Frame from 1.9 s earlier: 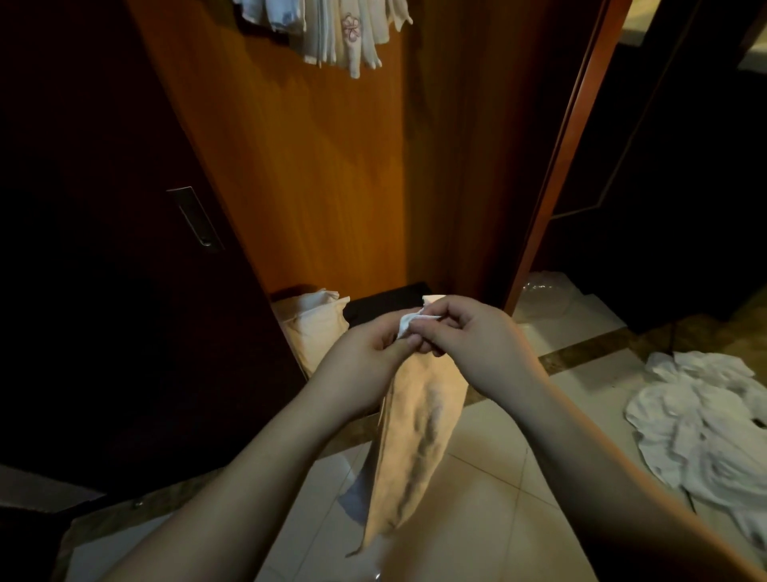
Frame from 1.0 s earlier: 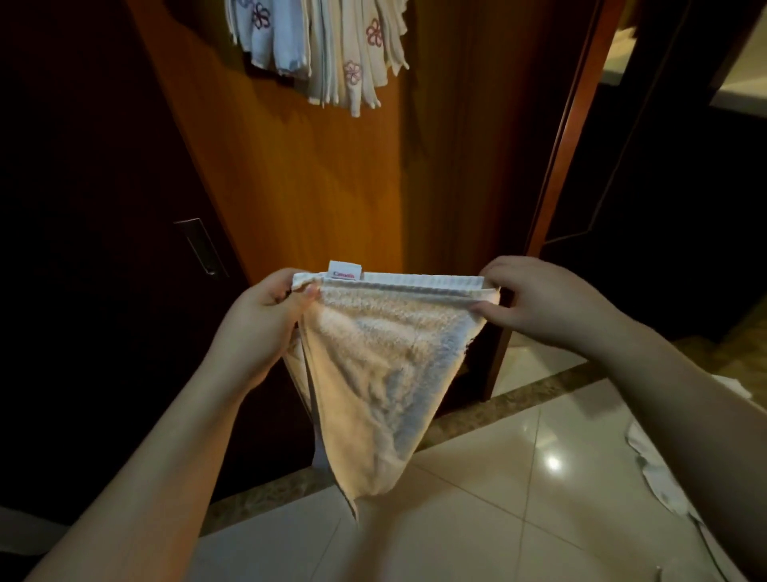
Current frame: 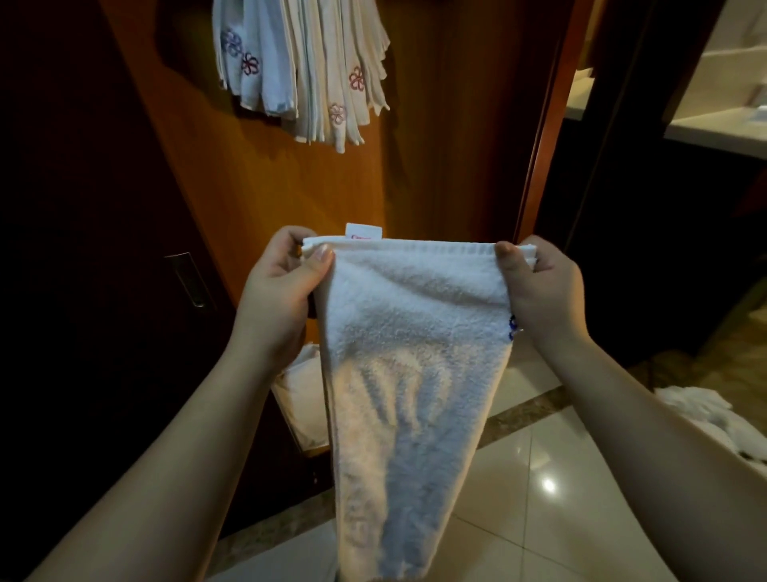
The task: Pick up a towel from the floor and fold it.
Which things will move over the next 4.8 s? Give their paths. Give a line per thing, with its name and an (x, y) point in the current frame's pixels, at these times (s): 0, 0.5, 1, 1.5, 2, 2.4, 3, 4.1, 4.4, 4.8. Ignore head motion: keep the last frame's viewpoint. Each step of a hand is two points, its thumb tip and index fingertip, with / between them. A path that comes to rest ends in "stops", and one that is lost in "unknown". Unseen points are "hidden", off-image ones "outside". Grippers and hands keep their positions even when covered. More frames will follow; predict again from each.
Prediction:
white towel with blue flower: (407, 390) (413, 359) (396, 360) (362, 368) (394, 410) (382, 404) (371, 443) (398, 440) (412, 442) (419, 436)
left hand: (328, 245)/(323, 248) (314, 231)/(319, 233) (288, 241)/(294, 244) (277, 242)/(318, 245) (328, 328)/(337, 318) (318, 344)/(329, 341) (360, 376)/(367, 360) (386, 356)/(411, 368) (351, 314)/(385, 340) (385, 324)/(385, 347)
right hand: (506, 235)/(515, 276) (494, 214)/(468, 241) (462, 268)/(441, 274) (438, 259)/(410, 258) (441, 310)/(434, 306) (431, 339)/(419, 338) (372, 363)/(361, 364) (391, 365)/(381, 347) (406, 359)/(397, 333) (413, 373)/(399, 359)

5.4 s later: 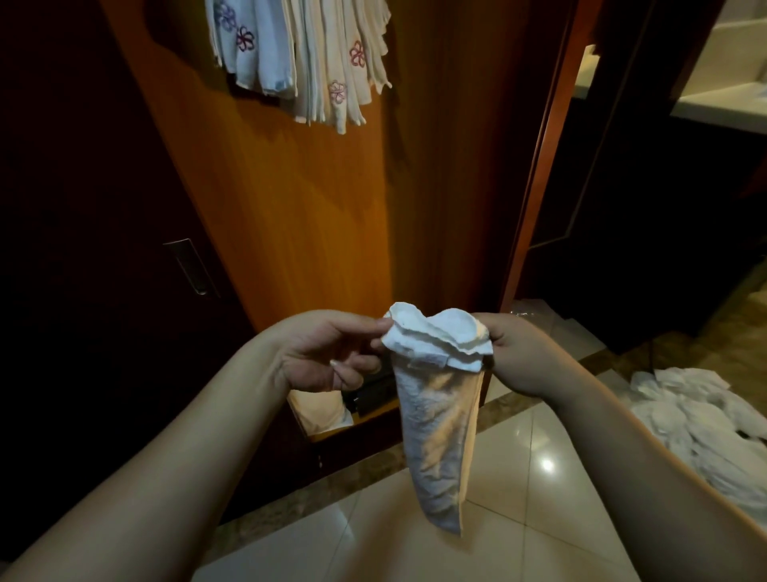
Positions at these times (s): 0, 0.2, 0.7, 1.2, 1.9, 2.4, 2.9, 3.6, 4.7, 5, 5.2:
white towel with blue flower: (436, 414) (433, 426) (441, 422) (443, 420) (430, 406) (427, 352) (408, 311) (402, 286) (458, 290) (474, 250) (472, 181)
left hand: (394, 336)/(391, 341) (396, 333)/(387, 338) (382, 331)/(371, 328) (395, 355)/(392, 358) (416, 301)/(423, 292) (451, 326)/(451, 295) (386, 177)/(383, 188) (373, 132)/(368, 143) (425, 265)/(453, 278) (446, 319)/(451, 303) (420, 264)/(407, 249)
right hand: (444, 343)/(429, 343) (444, 346)/(427, 347) (446, 348)/(427, 355) (449, 346)/(423, 337) (451, 294)/(431, 296) (459, 203)/(425, 232) (435, 313)/(421, 309) (439, 310)/(418, 298) (508, 203)/(448, 221) (526, 171)/(469, 189) (525, 114)/(476, 142)

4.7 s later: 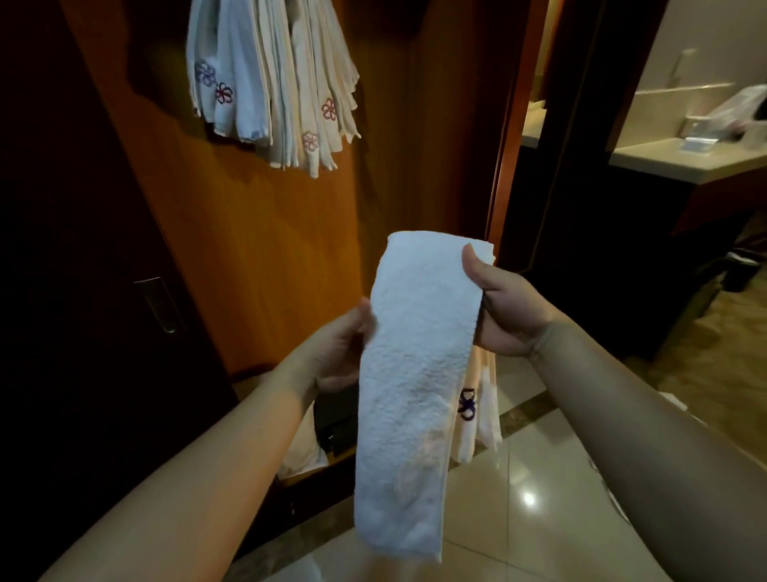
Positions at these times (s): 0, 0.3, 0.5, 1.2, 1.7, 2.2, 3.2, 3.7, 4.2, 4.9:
white towel with blue flower: (419, 324) (432, 287) (428, 225) (401, 52) (400, 62) (295, 21) outside outside outside (335, 76)
left hand: (388, 301)/(415, 312) (410, 351)/(416, 336) (385, 300)/(373, 286) (379, 158)/(383, 160) (327, 112)/(327, 124) (225, 28)/(244, 38) outside outside (241, 78)/(258, 114) (320, 238)/(319, 238)
right hand: (459, 246)/(408, 261) (472, 218)/(426, 233) (469, 172)/(430, 193) (411, 3)/(390, 60) (440, 32)/(429, 65) (368, 25)/(363, 47) outside outside (336, 59)/(326, 92) (353, 244)/(356, 247)

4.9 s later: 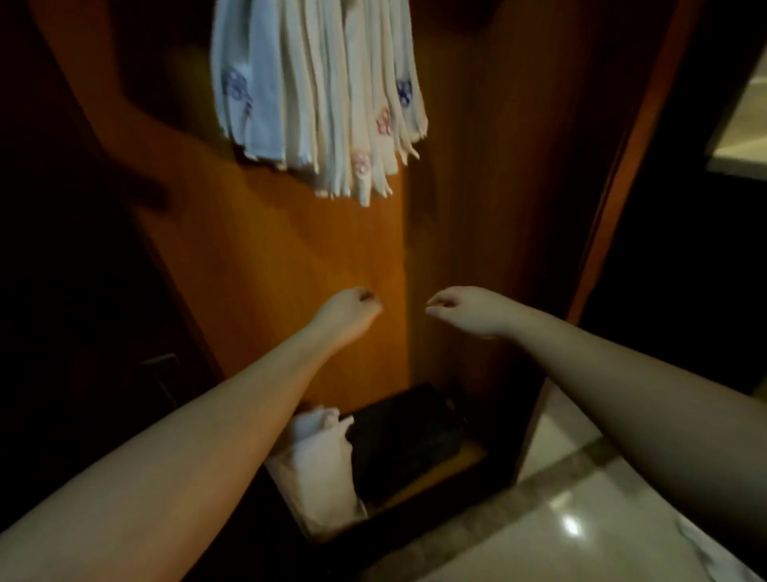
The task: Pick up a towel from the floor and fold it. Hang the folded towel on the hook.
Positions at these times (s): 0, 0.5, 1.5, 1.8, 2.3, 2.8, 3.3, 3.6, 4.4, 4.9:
white hand towel: hidden hidden (722, 554) (722, 554) (722, 554) (719, 556) (754, 529) outside outside outside
left hand: (380, 297)/(376, 293) (517, 453)/(514, 453) (754, 511)/(741, 507) (734, 499)/(723, 496) (715, 529)/(706, 527) (719, 553)/(711, 552) (747, 521)/(754, 527) outside outside outside
right hand: (425, 305)/(425, 304) (561, 491)/(558, 487) outside outside (743, 556)/(759, 579) (736, 575)/outside (747, 520)/(745, 528) outside outside outside

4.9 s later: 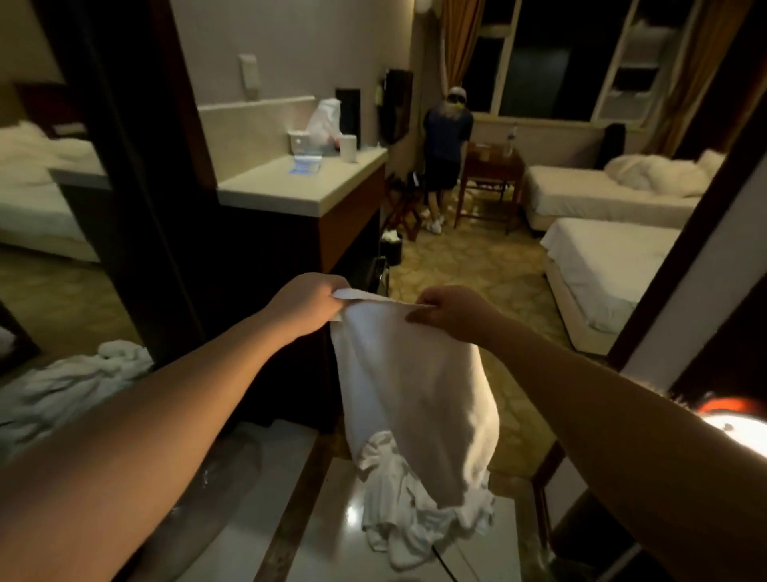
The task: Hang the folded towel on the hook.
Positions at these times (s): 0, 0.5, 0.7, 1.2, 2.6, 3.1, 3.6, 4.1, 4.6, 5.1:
white hand towel: (419, 408) (305, 567) outside hidden hidden hidden hidden hidden hidden hidden
left hand: (348, 294)/(349, 310) (142, 386)/(141, 422) unknown
right hand: (407, 312)/(421, 317) (409, 397)/(415, 378) (363, 504)/(369, 476) unknown

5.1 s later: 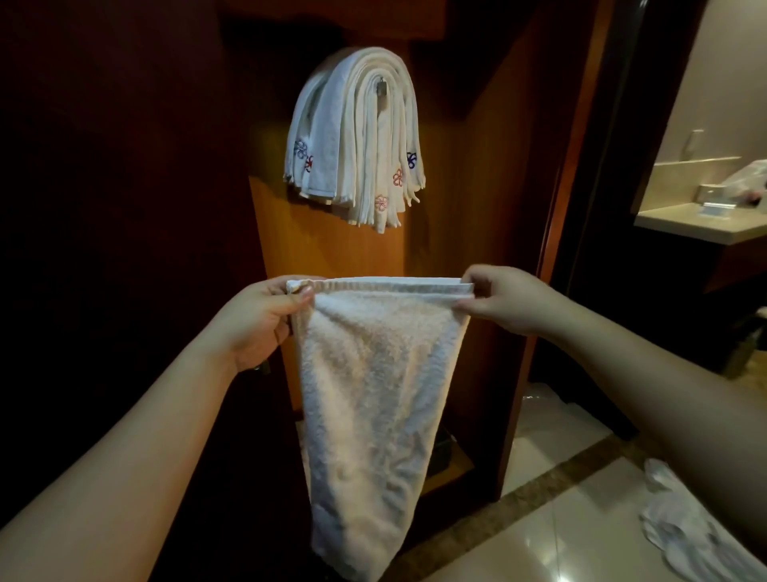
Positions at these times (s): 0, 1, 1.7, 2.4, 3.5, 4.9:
white hand towel: (374, 420) (421, 420) (369, 413) (389, 472) (388, 528) (389, 408)
left hand: (312, 290)/(328, 284) (325, 272)/(342, 268) (297, 301)/(330, 294) (337, 395)/(355, 395) (371, 457)/(396, 427) (383, 291)/(386, 294)
right hand: (449, 302)/(456, 299) (471, 289)/(452, 282) (433, 266)/(406, 271) (431, 376)/(414, 395) (364, 484)/(381, 384) (415, 380)/(398, 374)

